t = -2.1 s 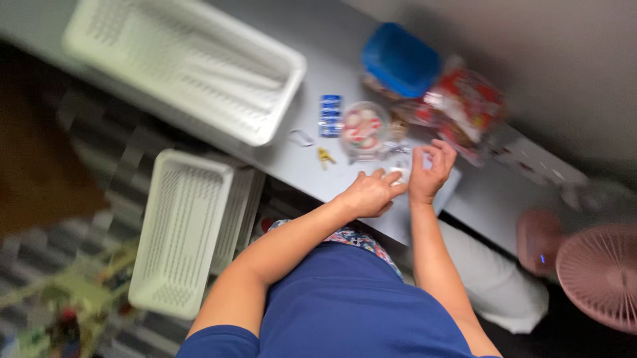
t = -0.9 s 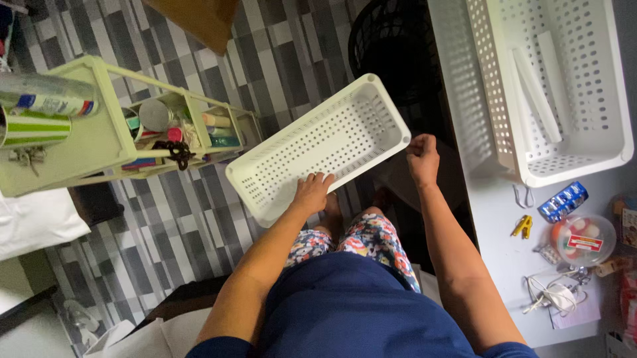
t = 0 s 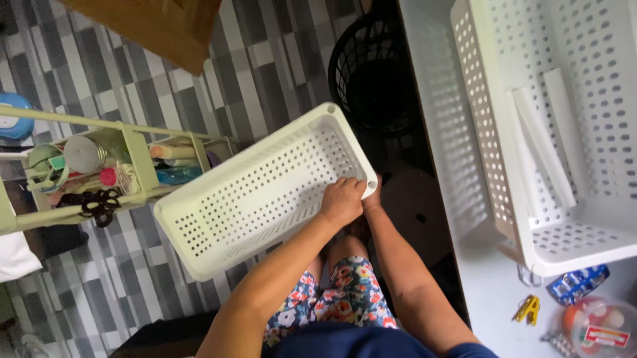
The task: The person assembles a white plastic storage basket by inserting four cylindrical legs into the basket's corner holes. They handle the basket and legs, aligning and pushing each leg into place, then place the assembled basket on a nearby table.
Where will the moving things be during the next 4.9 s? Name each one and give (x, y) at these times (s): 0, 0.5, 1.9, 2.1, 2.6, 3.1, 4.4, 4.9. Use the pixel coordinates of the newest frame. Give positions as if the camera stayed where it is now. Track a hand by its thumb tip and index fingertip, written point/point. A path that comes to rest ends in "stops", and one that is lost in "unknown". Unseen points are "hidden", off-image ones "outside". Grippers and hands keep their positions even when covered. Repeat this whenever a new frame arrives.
white perforated plastic basket: (267, 191) (268, 185) (268, 93) (275, 87) (294, 93) (307, 99) (258, 106) (256, 123)
white cylindrical plastic leg: hidden hidden hidden hidden hidden hidden (237, 168) (303, 195)
left hand: (357, 193)/(359, 187) (356, 207)/(362, 201) (339, 167)/(325, 164) (336, 161)/(322, 158) (289, 192)/(269, 180) (313, 174)/(311, 172) (271, 148)/(270, 149) (305, 168)/(311, 165)
right hand: (359, 169)/(356, 167) (356, 181)/(357, 173) (330, 162)/(324, 165) (322, 166)/(323, 165) (376, 151)/(383, 142) (299, 187)/(292, 181) (345, 161)/(361, 121) (322, 193)/(317, 157)

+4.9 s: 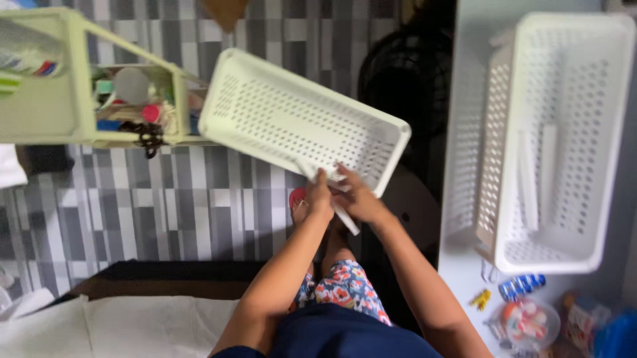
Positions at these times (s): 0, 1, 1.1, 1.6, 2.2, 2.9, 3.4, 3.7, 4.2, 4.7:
white perforated plastic basket: (305, 122) (304, 134) (306, 136) (324, 146) (310, 144) (340, 144) (323, 140) (322, 125) (334, 129) (306, 157)
white two-tier basket rack: hidden hidden hidden hidden (243, 164) (270, 139) (272, 134) (268, 142) (243, 160) (261, 152)
white cylindrical plastic leg: (328, 197) (302, 138) stops
white cylindrical plastic leg: hidden hidden hidden hidden (246, 207) (231, 197) (221, 190) (214, 186) hidden hidden
left hand: (318, 170)/(323, 169) (242, 168)/(219, 155) (231, 165)/(233, 156) (253, 195)/(253, 188) (267, 202)/(254, 196) (256, 174)/(249, 174) (264, 177)/(260, 172) (240, 180)/(230, 176) (303, 137)/(277, 102) (250, 160)/(261, 144)
right hand: (336, 199)/(340, 166) (284, 181)/(273, 163) (270, 177)/(259, 163) (259, 213)/(251, 205) (285, 229)/(273, 225) (298, 209)/(326, 177) (246, 204)/(248, 192) (274, 222)/(267, 211) (272, 221)/(271, 213) (370, 158)/(373, 154)

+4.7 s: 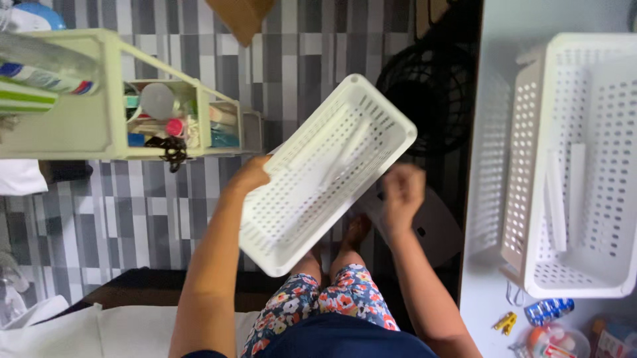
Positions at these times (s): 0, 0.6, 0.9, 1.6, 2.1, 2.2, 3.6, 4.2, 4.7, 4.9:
white perforated plastic basket: (320, 175) (293, 210) (280, 209) (308, 197) (418, 153) (454, 133) (602, 219) stops
white two-tier basket rack: (276, 170) (293, 162) (277, 167) (296, 195) (317, 225) (317, 225) (317, 225) (279, 191) (292, 172) (297, 172)
white cylindrical plastic leg: hidden hidden hidden hidden (226, 244) (226, 244) (226, 244) (222, 223) (246, 213) (248, 211)
white cylindrical plastic leg: hidden hidden hidden hidden hidden hidden hidden (324, 174) (345, 133) (345, 133)
left hand: (265, 178)/(276, 163) (260, 189)/(271, 178) (319, 178)/(323, 173) (384, 172)/(392, 171) (535, 236)/(573, 235) (560, 247)/(617, 246) (307, 215)/(296, 201) (210, 220)/(209, 225) (253, 200)/(255, 213) (257, 198)/(258, 212)
right hand: (391, 180)/(394, 176) (349, 162)/(347, 156) (341, 170)/(344, 167) (433, 191)/(430, 163) (472, 269)/(500, 242) (514, 282)/(549, 263) (363, 244)/(366, 230) (345, 189)/(365, 173) (353, 196)/(375, 184) (346, 207)/(348, 215)

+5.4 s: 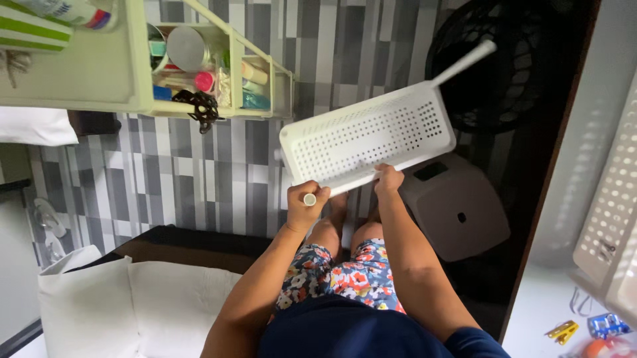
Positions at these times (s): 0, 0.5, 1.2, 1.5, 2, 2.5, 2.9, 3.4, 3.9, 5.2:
white two-tier basket rack: (367, 138) (399, 172) (497, 215) (497, 216) (460, 287) outside (410, 283) (441, 209) (432, 169) (445, 188)
white cylindrical plastic leg: (310, 199) (428, 179) outside outside outside hidden hidden hidden hidden hidden
white cylindrical plastic leg: (464, 63) (464, 63) (464, 63) (464, 63) (464, 63) (464, 63) (464, 63) (464, 63) (464, 63) outside
left hand: (321, 184)/(312, 198) (421, 145)/(415, 117) (519, 177)/(535, 132) (324, 199)/(297, 173) (300, 220)/(298, 189) (267, 211)/(270, 180) (299, 190)/(307, 167) (327, 178)/(327, 155) (318, 151)/(310, 131) (404, 215)/(422, 199)
right hand: (379, 165)/(384, 164) (394, 174)/(398, 169) (434, 186)/(442, 175) (432, 178)/(439, 164) (435, 206)/(436, 196) (445, 227)/(429, 231) (457, 229)/(445, 230) (429, 233)/(433, 222) (441, 242)/(439, 231) outside

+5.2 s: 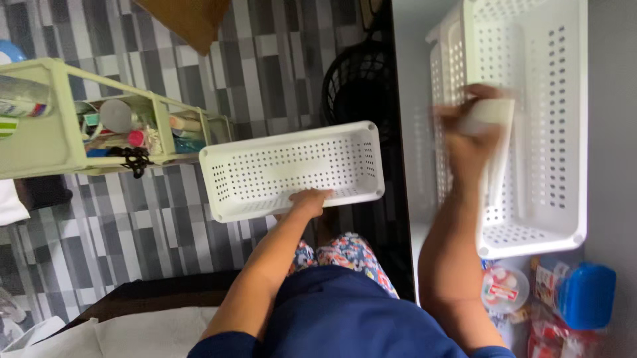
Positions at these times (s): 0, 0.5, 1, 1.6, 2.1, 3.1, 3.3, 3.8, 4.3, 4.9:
white two-tier basket rack: (292, 171) (292, 166) (267, 147) (244, 169) (248, 164) (255, 153) (256, 149) (258, 144) (266, 135) (267, 141)
white cylindrical plastic leg: (498, 149) (484, 161) stops
left hand: (316, 209)/(330, 192) (321, 202)/(334, 188) (285, 173)/(290, 165) (284, 178)/(286, 169) (276, 170)/(279, 164) (283, 176)/(289, 170) (285, 175)/(291, 169) (289, 179)/(297, 172) (300, 184)/(296, 162) (304, 187)/(285, 170)
right hand: (452, 122)/(468, 98) (422, 177)/(425, 170) (339, 178)/(346, 166) (312, 176)/(312, 172) (310, 180)/(317, 182) (309, 194)/(312, 188) (306, 197)/(312, 192) (311, 194)/(313, 186) (280, 208)/(285, 192) (316, 182)/(323, 178)

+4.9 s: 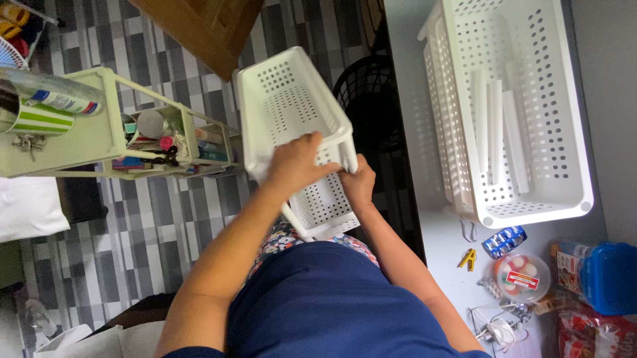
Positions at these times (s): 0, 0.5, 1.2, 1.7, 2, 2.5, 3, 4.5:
white two-tier basket rack: (297, 129) (286, 134) (297, 134) (289, 129) (275, 150) (289, 141) (294, 122) (300, 130)
left hand: (333, 164)/(315, 150) (328, 149)/(310, 141) (331, 109)/(318, 77) (327, 170)/(322, 126) (319, 145)/(313, 133) (311, 74)/(298, 74) (325, 186)/(309, 168) (319, 118)/(303, 105)
right hand: (341, 168)/(347, 164) (327, 181)/(337, 181) (313, 217)/(317, 183) (334, 159)/(341, 136) (326, 155)/(348, 137) (300, 244)/(293, 234) (316, 186)/(303, 189) (282, 193)/(283, 189)

